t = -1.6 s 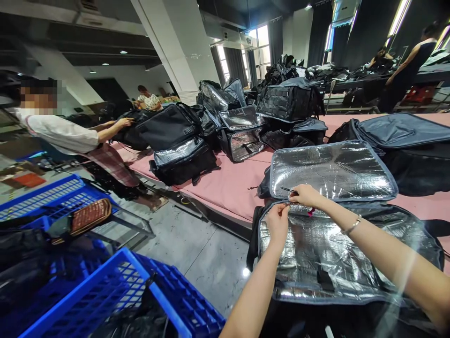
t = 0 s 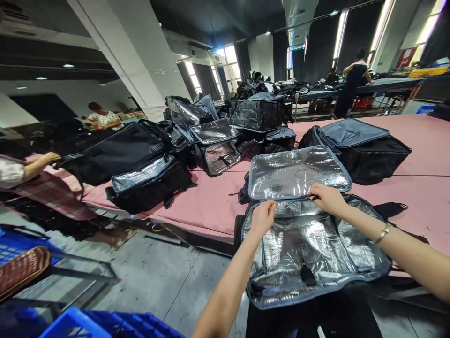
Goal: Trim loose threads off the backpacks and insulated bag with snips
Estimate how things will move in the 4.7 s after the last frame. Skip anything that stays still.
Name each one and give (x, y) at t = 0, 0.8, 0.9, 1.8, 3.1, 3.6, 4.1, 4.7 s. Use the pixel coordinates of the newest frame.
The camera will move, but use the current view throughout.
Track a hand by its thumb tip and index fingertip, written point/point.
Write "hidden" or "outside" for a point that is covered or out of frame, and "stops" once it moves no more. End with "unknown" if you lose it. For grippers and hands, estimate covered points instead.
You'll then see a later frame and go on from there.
black insulated bag with silver lining: (309, 228) (299, 224) (299, 224) (300, 223) (302, 226) (302, 228) (301, 226) (301, 224)
small black thread snips with pink ribbon: (309, 196) (300, 194) (298, 195) (293, 197) (291, 203) (284, 196) stops
left hand: (273, 206)/(278, 206) (283, 196)/(282, 199) (282, 196)/(282, 199) (280, 195)/(281, 200) (271, 205)/(273, 208) (270, 198)/(270, 201) (273, 201)/(274, 198) (273, 197)/(272, 201)
right hand: (314, 196)/(309, 197) (298, 198)/(301, 199) (298, 198)/(299, 195) (297, 196)/(298, 197) (295, 206)/(290, 209) (287, 201)/(286, 204) (285, 201)/(286, 202) (286, 202)/(283, 200)

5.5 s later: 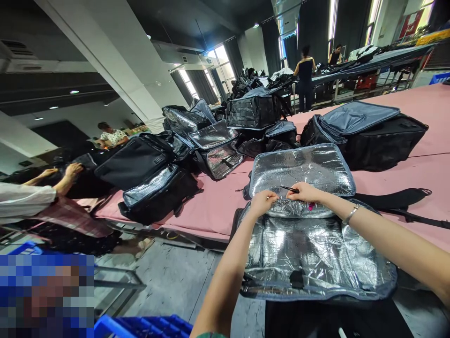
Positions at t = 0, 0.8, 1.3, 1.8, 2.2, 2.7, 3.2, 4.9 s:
small black thread snips with pink ribbon: (290, 190) (290, 190) (299, 190) (332, 187) (371, 199) (363, 200) (302, 198) hidden
left hand: (276, 197)/(278, 200) (278, 196)/(279, 198) (284, 196)/(285, 198) (286, 198)/(288, 199) (287, 197)/(289, 200) (288, 195)/(289, 198) (291, 202)/(288, 201) (223, 250)/(224, 257)
right hand: (289, 199)/(290, 200) (290, 198)/(292, 200) (296, 194)/(299, 197) (324, 187)/(325, 191) (358, 197)/(356, 198) (358, 202)/(356, 196) (305, 198)/(304, 200) unknown

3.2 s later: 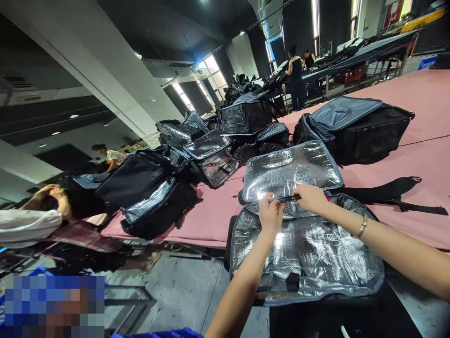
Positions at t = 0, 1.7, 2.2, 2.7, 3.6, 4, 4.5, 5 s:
black insulated bag with silver lining: (301, 225) hidden (306, 214) (302, 220) (287, 228) (285, 228) (282, 224) (280, 221)
small black thread snips with pink ribbon: (292, 198) hidden hidden (396, 276) (413, 298) (414, 303) (421, 308) (417, 323)
left hand: (281, 204)/(279, 203) (217, 258)/(218, 265) (232, 278)/(229, 289) (243, 318)/(247, 295) unknown

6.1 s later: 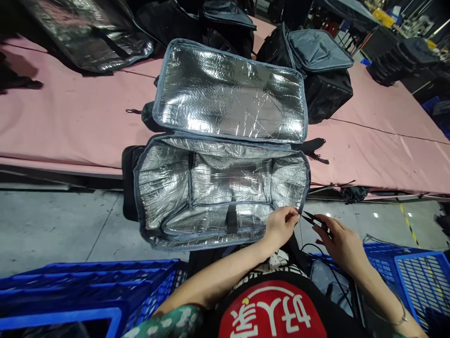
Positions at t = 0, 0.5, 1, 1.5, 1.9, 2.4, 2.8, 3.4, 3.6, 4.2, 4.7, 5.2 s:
black insulated bag with silver lining: (224, 151) (224, 152) (224, 151) (224, 150) (225, 151) (227, 153) (226, 156) (231, 160) (235, 160) (238, 161) (241, 161) (242, 162)
small black thread snips with pink ribbon: (314, 220) (313, 221) (307, 220) (309, 225) (308, 224) (313, 212) (310, 213) (315, 208) (317, 205) (310, 210) (312, 211) (308, 210)
left hand: (297, 217)/(297, 219) (291, 217)/(292, 220) (294, 217)/(294, 221) (290, 218)/(291, 222) (286, 212)/(286, 217) (291, 219)/(291, 216) (298, 228)/(292, 224) (294, 212)/(292, 212) (296, 208)/(289, 207) (298, 210)/(293, 205) stops
right hand: (316, 226)/(315, 217) (313, 224)/(313, 216) (307, 223)/(311, 219) (308, 227)/(311, 223) (307, 224)/(310, 221) (306, 216)/(304, 214) (301, 217)/(301, 221) (306, 207)/(301, 210) (308, 204)/(303, 208) (312, 214)/(310, 205) stops

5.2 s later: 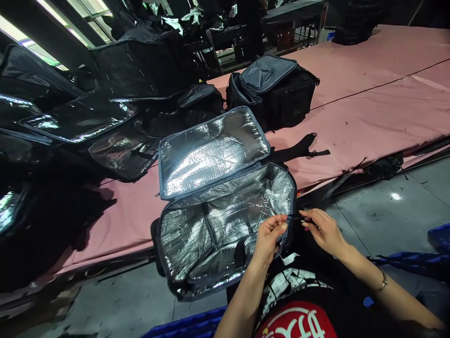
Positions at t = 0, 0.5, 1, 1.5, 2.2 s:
small black thread snips with pink ribbon: (301, 218) (303, 220) (310, 220) (309, 221) (309, 217)
left hand: (289, 224)/(288, 219) (289, 225)/(288, 221) (281, 222)/(285, 235) (300, 238)/(297, 242) (296, 224)/(294, 226)

